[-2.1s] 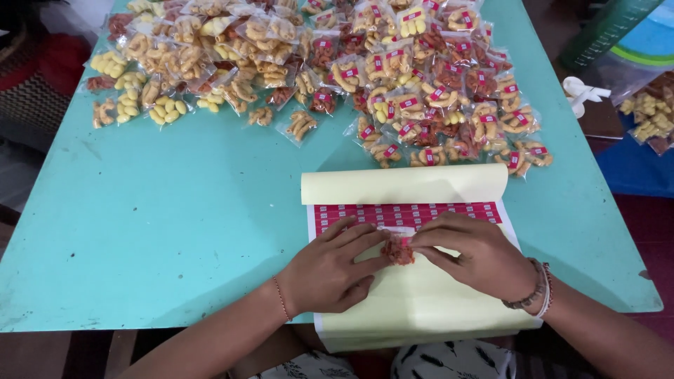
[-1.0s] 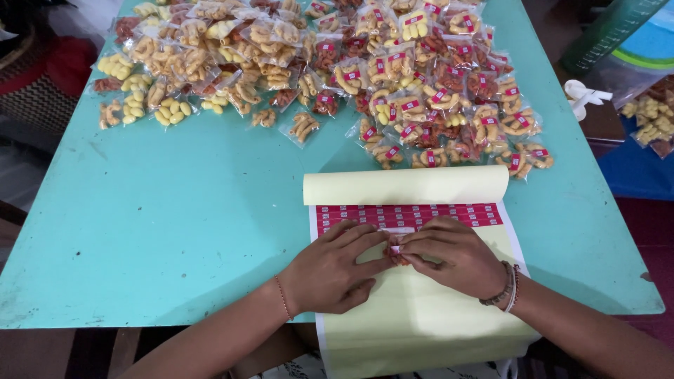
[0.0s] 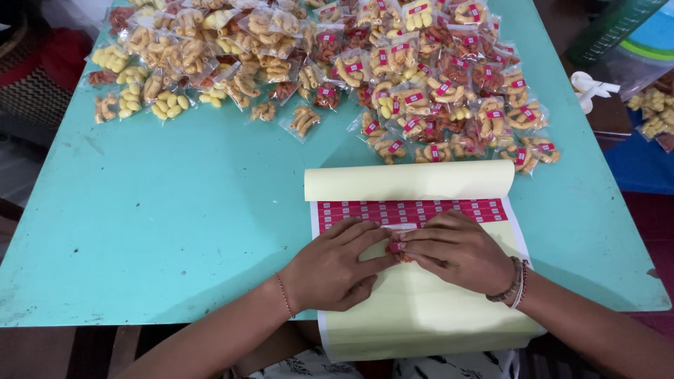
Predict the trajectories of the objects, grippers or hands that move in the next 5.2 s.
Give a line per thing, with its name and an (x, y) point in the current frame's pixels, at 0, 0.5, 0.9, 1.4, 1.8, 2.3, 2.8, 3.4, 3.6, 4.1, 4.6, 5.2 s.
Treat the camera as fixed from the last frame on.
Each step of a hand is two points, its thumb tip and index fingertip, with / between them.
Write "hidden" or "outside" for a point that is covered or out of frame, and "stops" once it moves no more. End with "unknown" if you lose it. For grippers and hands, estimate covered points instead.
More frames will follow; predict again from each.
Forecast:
clear packet of red snacks: (400, 245) (399, 245) (400, 245) (400, 246) (399, 245) (400, 245) (401, 246) (400, 247) (401, 248) (400, 246) (397, 247) (438, 94)
left hand: (377, 275)/(399, 257) (374, 274)/(399, 257) (374, 274)/(402, 256) (376, 277)/(401, 257) (376, 278)/(399, 256) (375, 277)/(396, 251) (373, 274)/(393, 252) (370, 272)/(388, 252) (371, 271)/(389, 253) (368, 267)/(391, 247) (378, 276)/(391, 245) (273, 154)/(274, 137)
right hand: (408, 256)/(404, 248) (409, 255)/(403, 246) (410, 255)/(404, 246) (409, 255)/(405, 246) (408, 253)/(405, 245) (408, 252)/(404, 245) (414, 262)/(408, 246) (417, 274)/(421, 256) (421, 272)/(423, 260) (407, 263)/(401, 244) (411, 267)/(405, 249) (437, 114)/(443, 84)

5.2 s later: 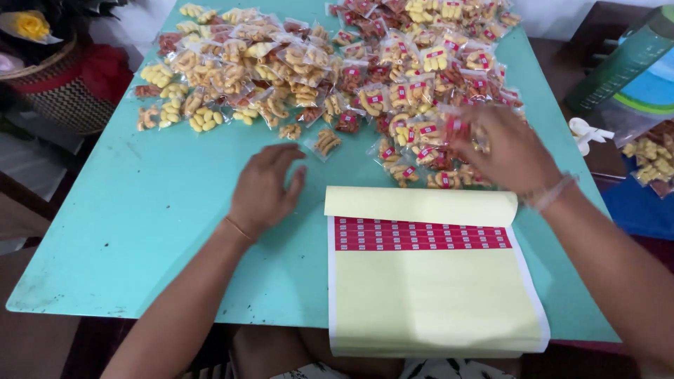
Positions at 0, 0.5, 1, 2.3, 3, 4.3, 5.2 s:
clear packet of red snacks: (456, 128) (472, 96) stops
clear packet of orange curled snacks: (290, 132) (290, 132) (291, 149) (394, 242) (390, 245) (400, 235) (392, 232)
yellow backing sheet with red stickers: (430, 268) (430, 268) (432, 270) (410, 272) stops
left hand: (303, 170)/(305, 155) (295, 176)/(297, 157) (301, 175)/(299, 144) (391, 266)/(406, 259) (380, 271)/(403, 252) (386, 255)/(394, 245) (387, 266)/(396, 244)
right hand: (454, 146)/(461, 120) (408, 192)/(397, 165) (488, 257)/(478, 242) (485, 272)/(463, 242) (501, 279)/(483, 253) (498, 273)/(482, 250) (496, 271)/(480, 251)

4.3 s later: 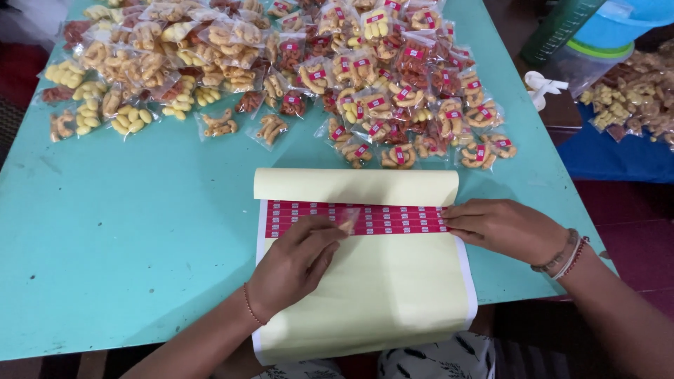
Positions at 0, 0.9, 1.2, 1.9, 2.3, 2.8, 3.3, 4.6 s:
clear packet of orange curled snacks: (347, 223) (340, 220) (340, 223) (339, 227) (339, 227) (341, 226) (345, 234) (363, 260)
left hand: (335, 246)/(342, 234) (339, 256)/(346, 232) (336, 255)/(344, 228) (334, 255)/(343, 224) (334, 257)/(343, 226) (334, 256)/(344, 227) (336, 250)/(348, 227) (360, 278)/(357, 241)
right hand: (459, 242)/(442, 221) (457, 240)/(441, 222) (454, 235)/(445, 229) (456, 234)/(451, 229) (459, 229)/(448, 225) (457, 236)/(441, 220) (456, 223)/(453, 220) (375, 253)/(384, 258)

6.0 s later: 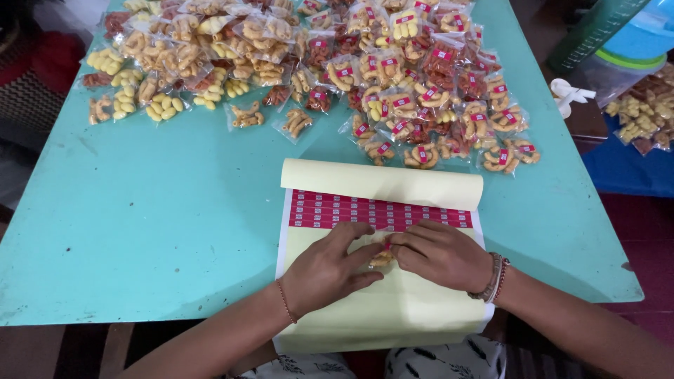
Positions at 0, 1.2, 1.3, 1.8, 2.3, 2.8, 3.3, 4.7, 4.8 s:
clear packet of orange curled snacks: (383, 252) (383, 252) (383, 251) (383, 250) (383, 251) (379, 250) (379, 249) (428, 18) (424, 14)
left hand: (378, 270)/(380, 245) (377, 268)/(379, 250) (378, 268)/(380, 250) (378, 267)/(380, 252) (378, 269)/(374, 256) (375, 268)/(366, 258) (376, 264)/(371, 246) (357, 265)/(342, 209) (326, 222)/(325, 192)
right hand: (396, 249)/(402, 251) (398, 257)/(395, 243) (399, 259)/(393, 247) (399, 268)/(393, 250) (396, 274)/(395, 249) (402, 262)/(409, 255) (396, 269)/(383, 243) (433, 28)/(431, 7) (431, 19)/(432, 0)

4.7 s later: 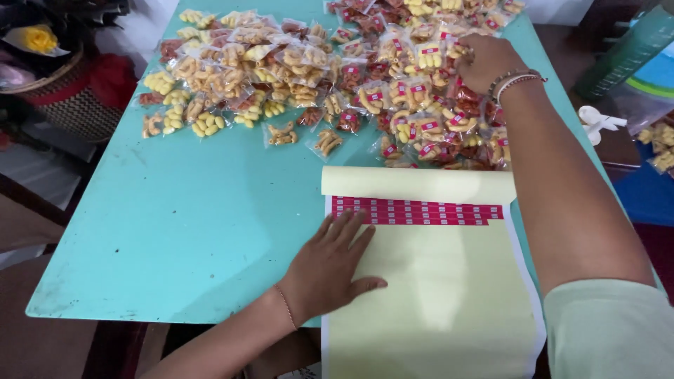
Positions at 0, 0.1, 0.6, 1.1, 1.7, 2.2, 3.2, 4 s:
clear packet of orange curled snacks: (280, 134) (280, 134) (281, 134) (267, 134) (402, 268) (402, 268) (400, 265) (399, 258)
left hand: (384, 282)/(370, 227) (355, 238)/(354, 210) (286, 140)/(256, 144) (259, 156)/(250, 152) (374, 245)/(384, 244) (396, 282)/(389, 264) (389, 273)/(378, 267) (361, 255)/(380, 245)
right hand: (461, 59)/(459, 40) (460, 52)/(461, 34) (425, 250)/(415, 224) (417, 265)/(402, 236) (426, 258)/(412, 236) (425, 258)/(413, 233) (479, 216)/(476, 210) (503, 225)/(480, 208)

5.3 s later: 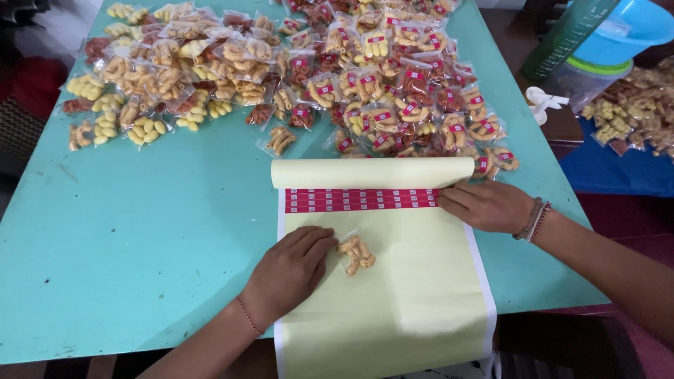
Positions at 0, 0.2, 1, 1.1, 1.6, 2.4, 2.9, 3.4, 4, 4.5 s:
clear packet of orange curled snacks: (356, 254) (356, 254) (356, 254) (357, 255) (357, 256) (358, 263) (368, 265) stops
left hand: (322, 254)/(335, 240) (323, 255)/(335, 241) (324, 254)/(336, 242) (324, 255)/(336, 243) (322, 257)/(339, 236) (354, 285)/(352, 247) (364, 290)/(357, 250) (365, 290)/(357, 251) (364, 290)/(355, 256) (365, 287)/(359, 260)
right hand: (457, 203)/(440, 199) (455, 201)/(440, 200) (462, 206)/(441, 199) (458, 206)/(440, 201) (450, 196)/(449, 201) (416, 219)/(416, 208) (386, 268)/(392, 272) (382, 271)/(376, 261) (381, 269)/(368, 264) (382, 269)/(369, 265)

